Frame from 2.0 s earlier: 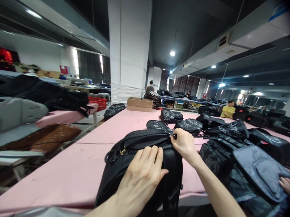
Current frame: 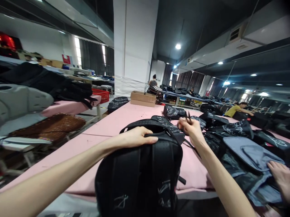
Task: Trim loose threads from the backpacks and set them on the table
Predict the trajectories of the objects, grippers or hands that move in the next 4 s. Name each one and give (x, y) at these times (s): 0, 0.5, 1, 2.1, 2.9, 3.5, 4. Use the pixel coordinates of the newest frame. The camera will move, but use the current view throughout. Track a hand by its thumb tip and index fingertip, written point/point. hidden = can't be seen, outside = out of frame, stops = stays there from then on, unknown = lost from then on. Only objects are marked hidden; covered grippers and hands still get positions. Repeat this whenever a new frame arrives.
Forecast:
black backpack with white-patterned straps: (140, 172) (147, 174) (149, 189) (140, 213) (138, 216) (139, 216) (145, 178)
small black thread snips: (188, 119) (177, 139) (188, 157) (166, 185) (167, 187) (174, 166) (172, 157)
left hand: (159, 140)/(147, 145) (141, 126)/(141, 132) (137, 177)/(139, 188) (132, 189)/(139, 192) (115, 213)/outside (119, 174)/(119, 171) (161, 139)/(163, 136)
right hand: (177, 121)/(176, 129) (166, 141)/(170, 145) (176, 161)/(177, 162) (159, 188)/(160, 191) (160, 189)/(162, 195) (166, 169)/(168, 172) (167, 159)/(167, 159)

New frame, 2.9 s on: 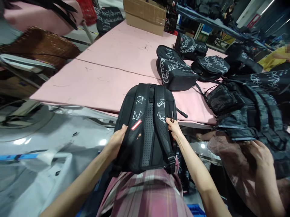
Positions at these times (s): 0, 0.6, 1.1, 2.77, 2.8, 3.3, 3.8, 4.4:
black backpack with white-patterned straps: (147, 130) (148, 130) (153, 108) (150, 113) (151, 113) (150, 116) (147, 121) (149, 128)
small black thread snips: (173, 118) (184, 104) (182, 97) (187, 101) (187, 101) (187, 102) (187, 106) (195, 130)
left hand: (128, 125)/(138, 129) (124, 99)/(125, 98) (172, 75)/(175, 72) unknown
right hand: (166, 118)/(168, 122) (175, 105)/(175, 108) (176, 98)/(176, 98) (182, 100)/(177, 102) (182, 101)/(177, 102) (181, 103)/(175, 104) (182, 105)/(180, 107) (189, 129)/(183, 131)

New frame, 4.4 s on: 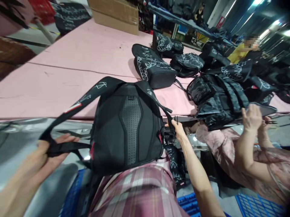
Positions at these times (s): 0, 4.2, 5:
black backpack with white-patterned straps: (129, 127) (131, 127) (118, 131)
small black thread snips: (176, 121) (175, 156) (117, 150)
left hand: (48, 136)/(69, 137) (76, 175)/(69, 169) (95, 176)/(94, 182)
right hand: (170, 121)/(166, 124) (170, 157)/(173, 165) (101, 156)/(112, 160)

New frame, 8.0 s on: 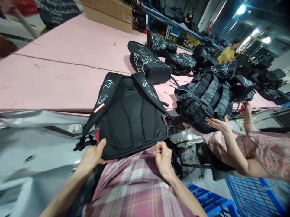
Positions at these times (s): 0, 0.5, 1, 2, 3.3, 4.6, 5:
black backpack with white-patterned straps: (132, 117) (132, 118) (135, 117) (136, 115) (135, 115) (121, 111) (121, 109)
small black thread snips: (153, 149) (130, 161) (167, 141) (170, 142) (168, 135) (103, 75) (106, 78)
right hand: (157, 151)/(153, 149) (129, 160)/(122, 160) (167, 144)/(167, 141) (171, 142)/(169, 140) (163, 136)/(165, 135) (106, 75)/(107, 75) (105, 79)/(108, 80)

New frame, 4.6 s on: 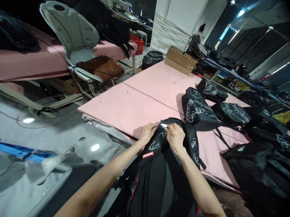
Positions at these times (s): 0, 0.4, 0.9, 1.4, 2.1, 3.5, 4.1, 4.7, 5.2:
small black thread snips: (165, 126) (164, 126) (163, 126) (172, 126) (176, 153) (166, 156) (158, 158) stops
left hand: (157, 128)/(159, 127) (156, 123)/(156, 126) (157, 124)/(157, 126) (143, 131)/(140, 123) (144, 142)/(150, 137) (148, 159)/(149, 153) (149, 153)/(149, 156) (151, 156)/(152, 154) (147, 152)/(151, 151)
right hand: (167, 128)/(167, 127) (163, 127)/(164, 127) (163, 126)/(164, 128) (170, 125)/(170, 123) (174, 154)/(175, 152) (163, 156)/(164, 152) (161, 159)/(160, 156) (163, 160)/(162, 158) (160, 160)/(160, 157)

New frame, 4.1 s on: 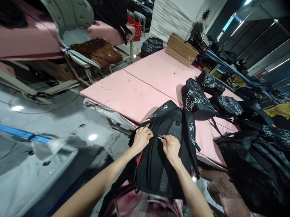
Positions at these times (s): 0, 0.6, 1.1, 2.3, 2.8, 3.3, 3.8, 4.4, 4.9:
black backpack with white-patterned straps: (166, 151) (165, 152) (166, 152) (167, 150) (170, 148) (182, 150) (181, 153) (172, 158) (172, 148)
small black thread snips: (160, 138) (161, 138) (160, 138) (168, 137) (171, 139) (201, 140) (218, 152) (189, 125) (185, 128)
left hand: (152, 134)/(153, 137) (154, 136)/(155, 136) (151, 133)/(154, 132) (142, 139)/(143, 137) (159, 169)/(156, 161) (170, 150)/(168, 145) (171, 158)/(167, 147) (175, 131)/(178, 131) (183, 123)/(181, 124)
right hand: (163, 139)/(163, 137) (165, 140)/(164, 138) (162, 140)/(162, 138) (169, 140)/(168, 137) (174, 142)/(173, 139) (202, 140)/(200, 136) (214, 153)/(212, 149) (189, 126)/(187, 122) (185, 128)/(184, 129)

